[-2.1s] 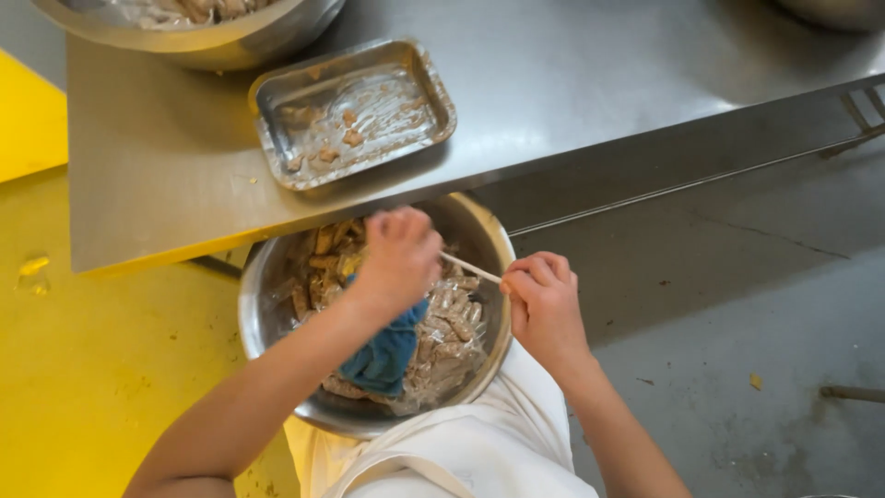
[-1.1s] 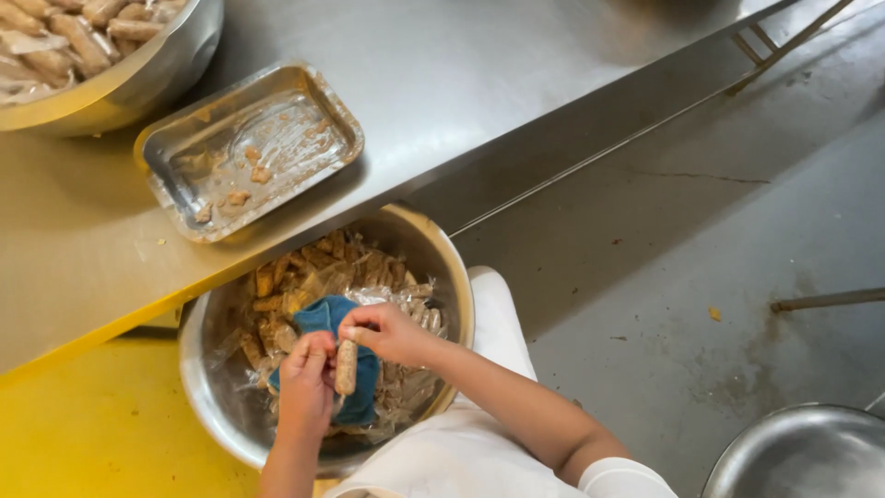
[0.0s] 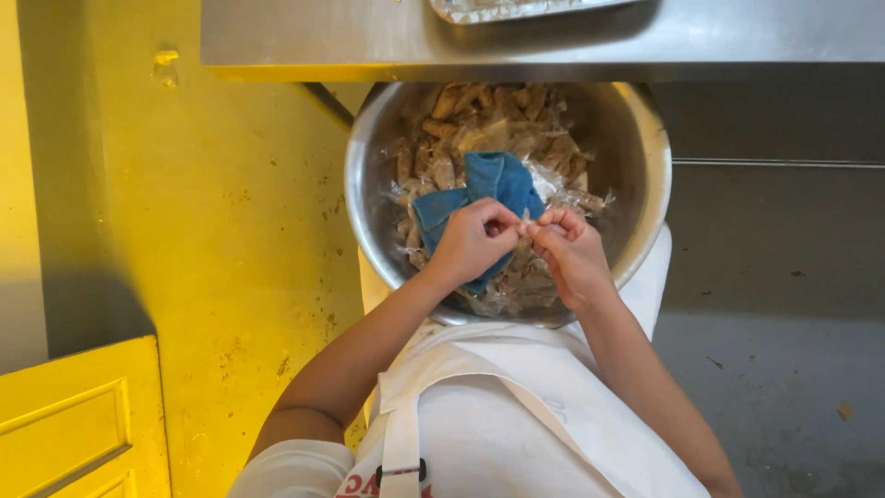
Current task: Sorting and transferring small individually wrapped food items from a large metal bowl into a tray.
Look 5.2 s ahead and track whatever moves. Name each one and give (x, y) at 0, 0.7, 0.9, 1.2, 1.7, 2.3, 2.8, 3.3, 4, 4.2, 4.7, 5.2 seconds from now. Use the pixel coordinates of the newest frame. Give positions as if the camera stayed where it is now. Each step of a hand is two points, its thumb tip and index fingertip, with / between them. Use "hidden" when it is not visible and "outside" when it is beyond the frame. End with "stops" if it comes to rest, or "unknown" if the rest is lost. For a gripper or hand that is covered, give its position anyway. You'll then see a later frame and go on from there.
blue cloth: (477, 198) (477, 198) (479, 241) (489, 245) (478, 249) (454, 270) stops
plastic-wrapped sausage: (528, 230) (548, 247) (571, 251) (526, 239) (519, 249) hidden hidden hidden hidden hidden hidden hidden
plastic-wrapped sausage: hidden hidden hidden hidden hidden hidden (552, 165) (507, 239) (553, 216) (620, 208) (595, 198) (528, 189)
left hand: (516, 233)/(517, 226) (543, 195)/(548, 176) (527, 203)/(527, 189) (521, 216)/(524, 218) (490, 206)/(489, 199) (531, 103)/(541, 60) (550, 76)/(571, 97) (484, 73)/(502, 97) (545, 220)/(539, 207) (566, 153)/(572, 134) (480, 124)/(486, 55) (515, 174)/(526, 185)
right hand: (529, 226)/(541, 219) (556, 219)/(546, 220) (572, 224)/(562, 226) (518, 240)/(513, 243) (515, 242)/(507, 245) (533, 137)/(524, 134) (561, 120)/(545, 107) (521, 212)/(504, 213) (553, 217)/(550, 223) (621, 209)/(607, 225) (594, 201)/(585, 206) (544, 166)/(541, 168)

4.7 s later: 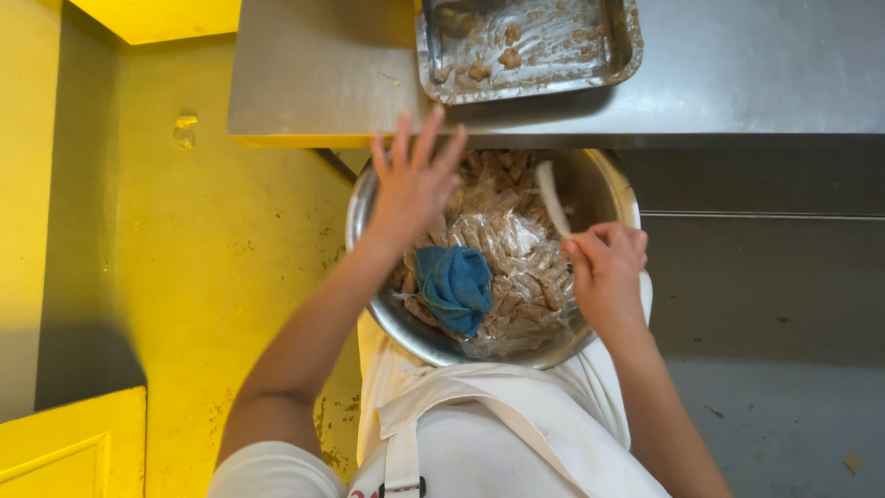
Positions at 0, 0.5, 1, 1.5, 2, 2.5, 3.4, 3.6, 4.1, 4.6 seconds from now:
plastic-wrapped sausage: (570, 242) (510, 233) (524, 254) (541, 231) (567, 235) (546, 236) (545, 294) (548, 298) (542, 308) (507, 312)
small metal pin: (391, 79) (391, 79) hidden hidden hidden (444, 72) (377, 95) stops
left hand: (466, 178)/(470, 122) (497, 221)/(507, 230) (402, 119)/(388, 68) (438, 175)/(455, 166) (543, 231)/(541, 231) (428, 110)/(453, 107) (523, 285)/(522, 283) (517, 297)/(513, 297) (515, 296)/(516, 288) (491, 266)/(491, 264)
right hand: (569, 244)/(562, 249) (523, 213)/(520, 215) (559, 235)/(552, 233) (584, 213)/(578, 215) (581, 221)/(573, 225) (586, 226)/(577, 232) (534, 283)/(533, 278) (532, 290)/(536, 280) (519, 297)/(524, 291) (506, 292)/(497, 294)

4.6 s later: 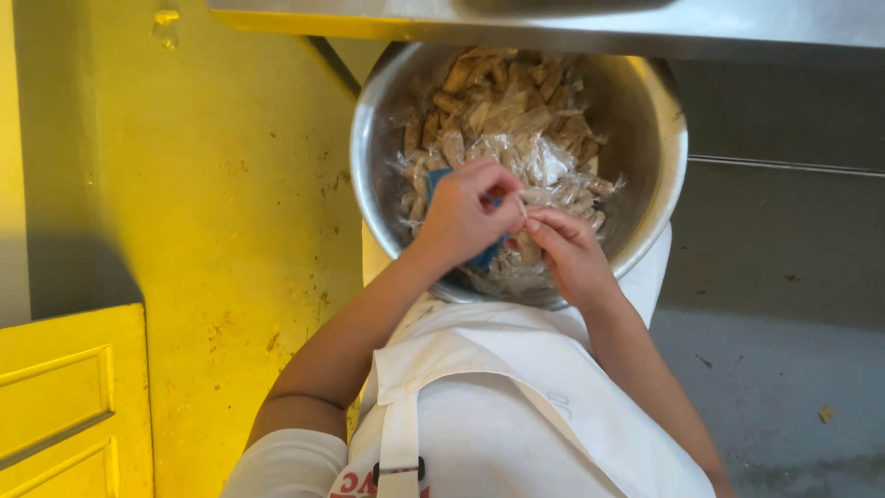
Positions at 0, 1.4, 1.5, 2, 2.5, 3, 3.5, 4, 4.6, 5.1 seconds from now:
plastic-wrapped sausage: hidden hidden hidden hidden (566, 153) (534, 209) (549, 153) (542, 203) (560, 181) (551, 178)
small metal pin: outside outside outside outside outside outside outside (471, 36) (572, 144) (487, 40)
left hand: (516, 191)/(516, 188) (565, 33)/(572, 41) outside (504, 104)/(502, 102) (598, 58)/(593, 85) (521, 29)/(529, 67) (558, 95)/(555, 130) outside (549, 140)/(567, 140) (531, 91)/(554, 90)
right hand: (528, 223)/(518, 224) (588, 222)/(577, 209) (583, 226)/(571, 215) (570, 229)/(557, 221) (584, 117)/(565, 99) (558, 164)/(540, 182) (546, 171)/(531, 184) (542, 203)/(530, 211) (601, 152)/(591, 145) (596, 152)/(591, 148)

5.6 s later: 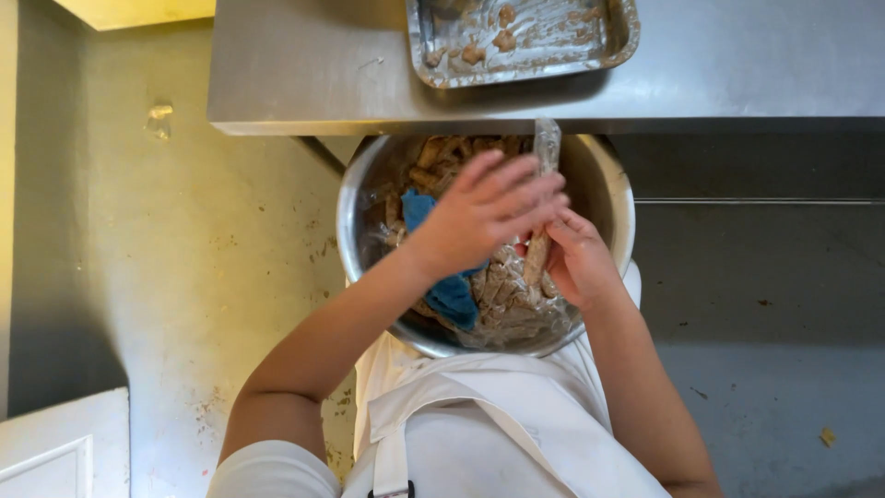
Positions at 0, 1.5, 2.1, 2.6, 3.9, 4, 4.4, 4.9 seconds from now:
plastic-wrapped sausage: (536, 257) (593, 277) (527, 234) (639, 246) (515, 260) (522, 263) (530, 267) (521, 287)
left hand: (527, 202)/(554, 187) (425, 74)/(455, 46) (518, 229)/(514, 222) (463, 113)/(464, 105) (507, 254)/(510, 246) (508, 265)/(508, 255) (502, 269)/(500, 265) (492, 277)/(496, 270)
right hand: (548, 209)/(534, 227) (594, 249)/(578, 267) (525, 230)/(526, 235) (633, 236)/(625, 247) (511, 256)/(512, 252) (520, 258)/(518, 254) (514, 257)/(514, 244) (501, 275)/(494, 271)

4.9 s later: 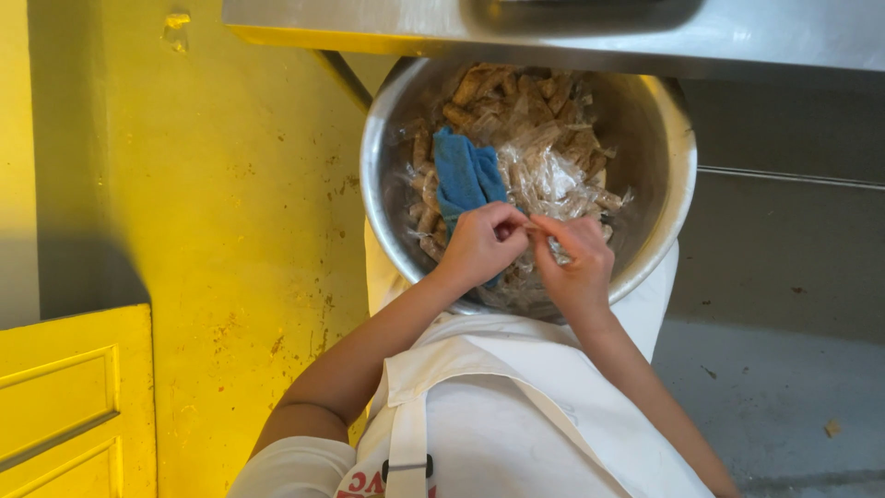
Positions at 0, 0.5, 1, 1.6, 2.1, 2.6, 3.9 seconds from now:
blue cloth: (467, 174) (479, 217) (488, 211) (461, 197) stops
plastic-wrapped sausage: (556, 246) (530, 237) (512, 228) hidden hidden hidden hidden
plastic-wrapped sausage: hidden hidden hidden hidden (551, 151) (554, 126) (550, 209)
left hand: (525, 232)/(530, 225) (493, 195)/(490, 178) (488, 197)/(494, 192) (544, 5)/(554, 9) (544, 165)/(536, 167) (547, 143)/(543, 150) (500, 117)/(505, 89)
right hand: (535, 231)/(529, 226) (544, 211)/(531, 210) (510, 227)/(502, 230) (576, 148)/(576, 129) (561, 133)/(551, 133) (598, 151)/(580, 127) (549, 180)/(532, 183)

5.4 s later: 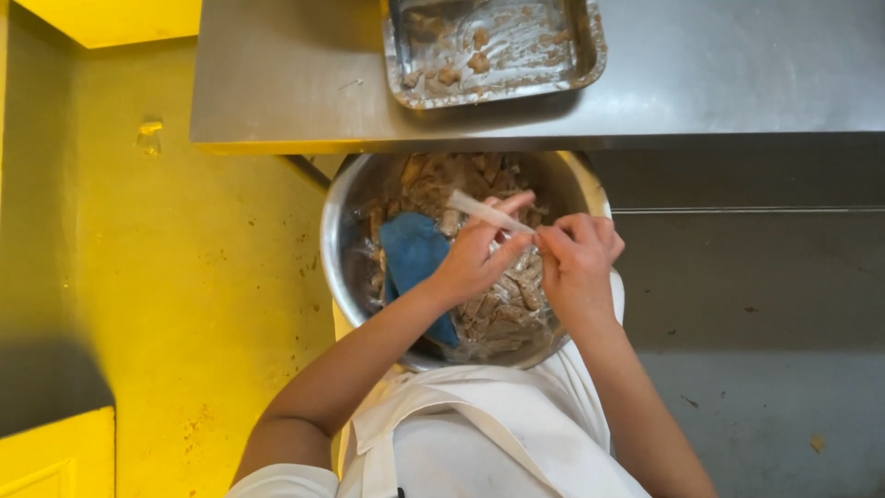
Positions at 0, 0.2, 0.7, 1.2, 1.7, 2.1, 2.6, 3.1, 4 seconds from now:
plastic-wrapped sausage: (542, 241) (515, 260) (482, 268) (543, 237) (521, 213) (500, 217) (504, 245) (523, 287) (475, 301)
left hand: (529, 241)/(531, 206) (521, 251)/(538, 267) (479, 243)/(482, 261) (364, 143)/(350, 115) (478, 212)/(489, 213) (449, 178)/(461, 180) (459, 184)/(463, 189) (492, 286)/(486, 280) (455, 250)/(455, 244)
right hand: (542, 237)/(542, 246) (522, 222)/(522, 223) (486, 263)/(484, 271) (577, 225)/(568, 223) (540, 202)/(535, 202) (541, 206)/(532, 210) (529, 242)/(527, 237) (504, 276)/(505, 264) (477, 273)/(469, 274)

